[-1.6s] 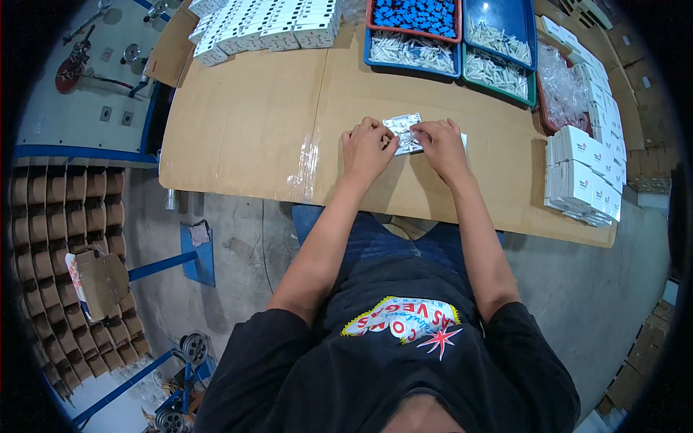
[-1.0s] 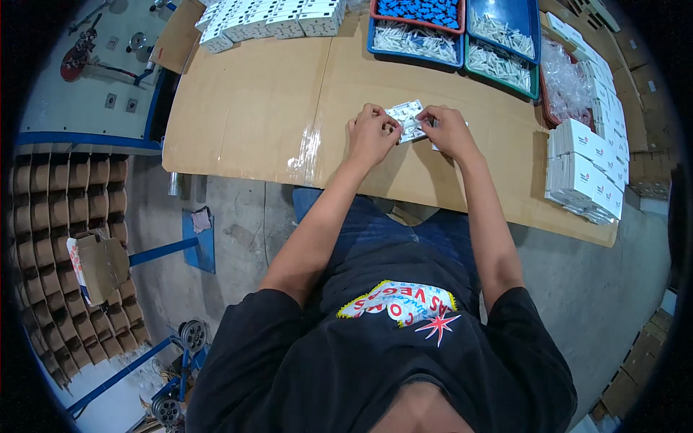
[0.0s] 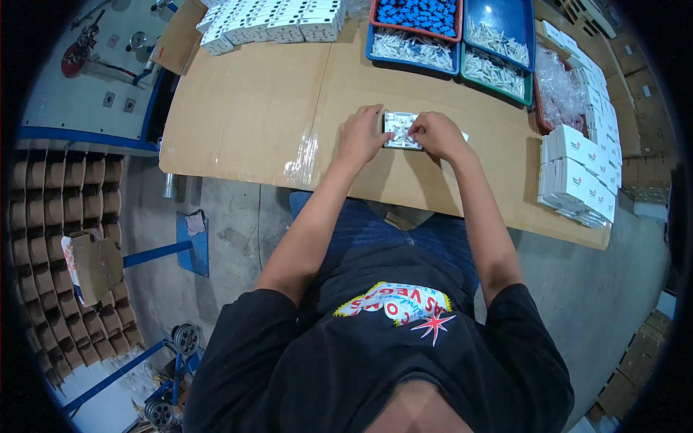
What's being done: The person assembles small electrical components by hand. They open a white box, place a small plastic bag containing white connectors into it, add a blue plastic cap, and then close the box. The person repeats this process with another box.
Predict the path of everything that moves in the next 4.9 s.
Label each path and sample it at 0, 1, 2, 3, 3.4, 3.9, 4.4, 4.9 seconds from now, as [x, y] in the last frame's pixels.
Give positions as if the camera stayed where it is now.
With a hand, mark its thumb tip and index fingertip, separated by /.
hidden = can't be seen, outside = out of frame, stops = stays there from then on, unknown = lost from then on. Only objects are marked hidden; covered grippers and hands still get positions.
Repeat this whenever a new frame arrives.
white plastic box base: [403, 130] [403, 136] [402, 150] stops
small bag of white connectors: [402, 133] [404, 138] [400, 153] stops
blue plastic cap: hidden hidden outside [451, 49] [433, 115] [429, 127] [427, 130] [414, 133]
left hand: [389, 135]/[383, 111] [397, 150]/[384, 114] [401, 168]/[385, 129] [401, 157]/[380, 114] [399, 177]/[385, 131] stops
right hand: [416, 137]/[414, 135] [417, 143]/[415, 139] outside [457, 34]/[448, 32] [454, 123]/[436, 106] [445, 133]/[427, 119] [435, 131]/[423, 120] [418, 142]/[412, 124]

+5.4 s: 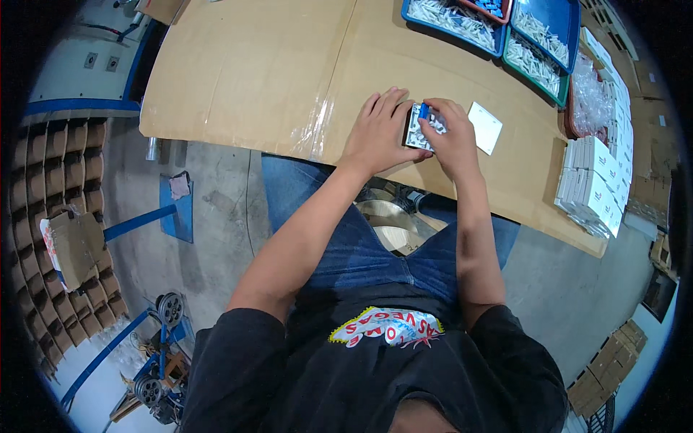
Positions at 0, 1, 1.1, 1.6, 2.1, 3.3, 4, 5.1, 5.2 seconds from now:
white plastic box base: [423, 129] [423, 127] [429, 126] [412, 110] [421, 132] [444, 148] [435, 151] [442, 153] [448, 142]
white square box lid: [484, 128] [484, 128] [482, 126] [472, 125] [500, 143] [525, 165] [469, 167] [461, 162] [463, 147]
small bag of white connectors: [420, 132] [420, 132] [420, 132] [412, 110] [419, 131] [442, 148] hidden hidden hidden
blue plastic cap: [423, 111] [415, 111] [415, 111] [398, 92] [447, 119] [463, 141] hidden hidden hidden
left hand: [427, 155]/[411, 102] [422, 150]/[410, 99] [427, 152]/[410, 98] [418, 136]/[400, 89] [392, 119]/[438, 99] [430, 119]/[460, 122] [427, 121]/[456, 133] [432, 122]/[452, 125] [428, 117]/[452, 118]
right hand: [424, 121]/[427, 103] [434, 129]/[446, 107] [467, 131]/[490, 120] [476, 130]/[491, 120] [523, 158]/[508, 117] [527, 166]/[516, 122] [441, 189]/[450, 141] [444, 179]/[466, 130] [452, 163]/[476, 123]

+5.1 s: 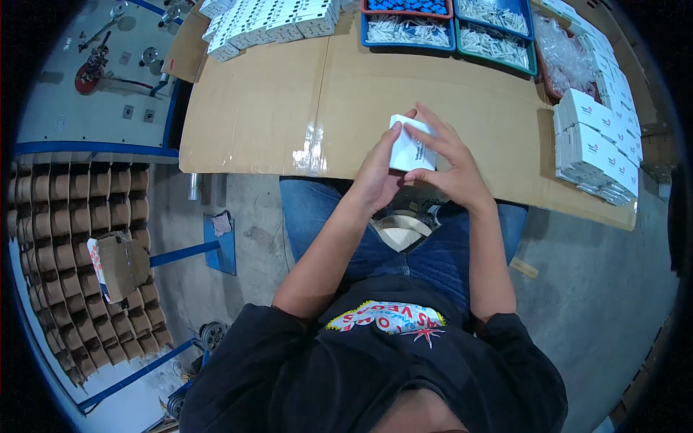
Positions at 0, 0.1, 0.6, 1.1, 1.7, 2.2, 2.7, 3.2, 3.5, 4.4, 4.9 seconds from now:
white plastic box base: [409, 146] [411, 135] [411, 142] [409, 152] [395, 138] [394, 129] [318, 35] outside outside outside outside
white square box lid: [416, 145] [412, 131] [416, 133] [410, 144] [394, 130] [395, 121] [316, 31] outside outside outside outside
left hand: [388, 121]/[415, 121] [380, 117]/[409, 113] [402, 145]/[399, 114] [392, 157]/[394, 136] [387, 140]/[386, 130] [336, 115]/[335, 105] [296, 103]/[281, 95] [299, 106]/[282, 98] stops
right hand: [412, 167]/[416, 118] [415, 151]/[429, 111] [413, 160]/[416, 137] [407, 167]/[410, 146] [407, 146]/[418, 129] [399, 131]/[398, 109] [338, 42]/[336, 29] outside outside outside [286, 42]/[290, 38]

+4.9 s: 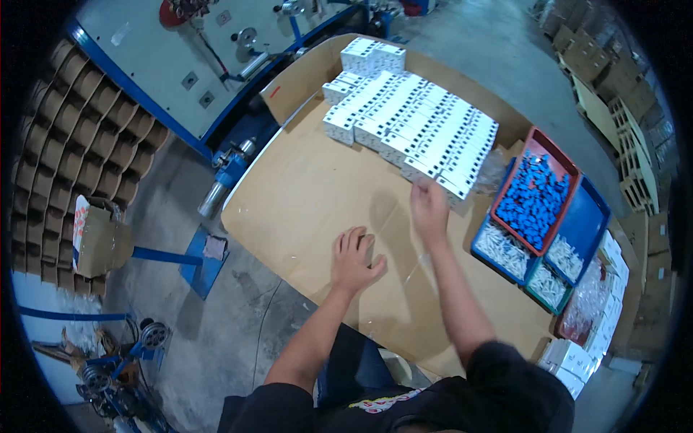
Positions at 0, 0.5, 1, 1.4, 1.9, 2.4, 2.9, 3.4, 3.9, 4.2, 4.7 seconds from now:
white plastic box with logo: [572, 360] [572, 360] [572, 360] [572, 360] [581, 366] [577, 350] [601, 394] [562, 378] [516, 383] [515, 384] [510, 382]
left hand: [382, 258]/[371, 237] [381, 251]/[371, 230] [373, 299]/[365, 280] [351, 324]/[350, 314] [398, 319]/[398, 319] [394, 314]/[395, 315] [394, 311]/[394, 314] [462, 346]/[466, 342] [531, 377]/[533, 359] [521, 369]/[521, 366] [516, 369]/[518, 366]
right hand: [415, 190]/[420, 187] [472, 352]/[471, 348] [489, 376]/[490, 371] [511, 376]/[514, 371] [576, 360]/[581, 361] [575, 353]/[579, 356] [589, 398]/[591, 408] [568, 383]/[568, 371] [522, 389]/[539, 372] [494, 402]/[531, 378] [501, 403]/[526, 370]

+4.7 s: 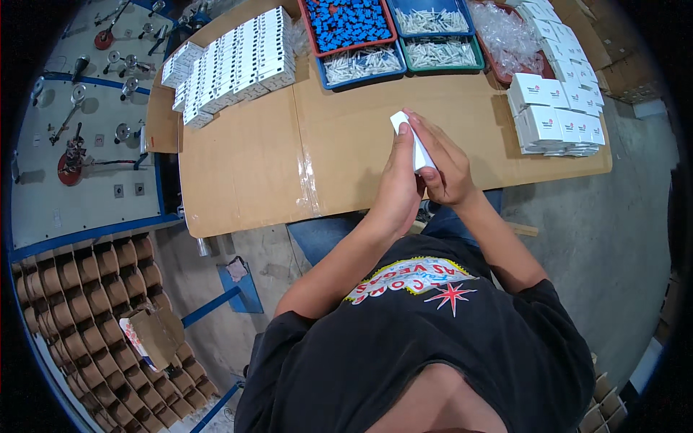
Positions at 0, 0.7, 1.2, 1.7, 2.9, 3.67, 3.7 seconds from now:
white plastic box with logo: [414, 143] [409, 143] [401, 142] [391, 147] stops
left hand: [399, 126]/[426, 126] [395, 127]/[418, 127] [392, 130]/[398, 123] [400, 149]/[375, 123] [382, 142]/[370, 122] [380, 138]/[408, 142] [380, 138]/[408, 142]
right hand: [420, 169]/[414, 118] [427, 162]/[412, 121] [433, 128]/[410, 114] [399, 165]/[391, 127] [409, 164]/[397, 130] [393, 171]/[393, 128] [392, 171]/[392, 128]

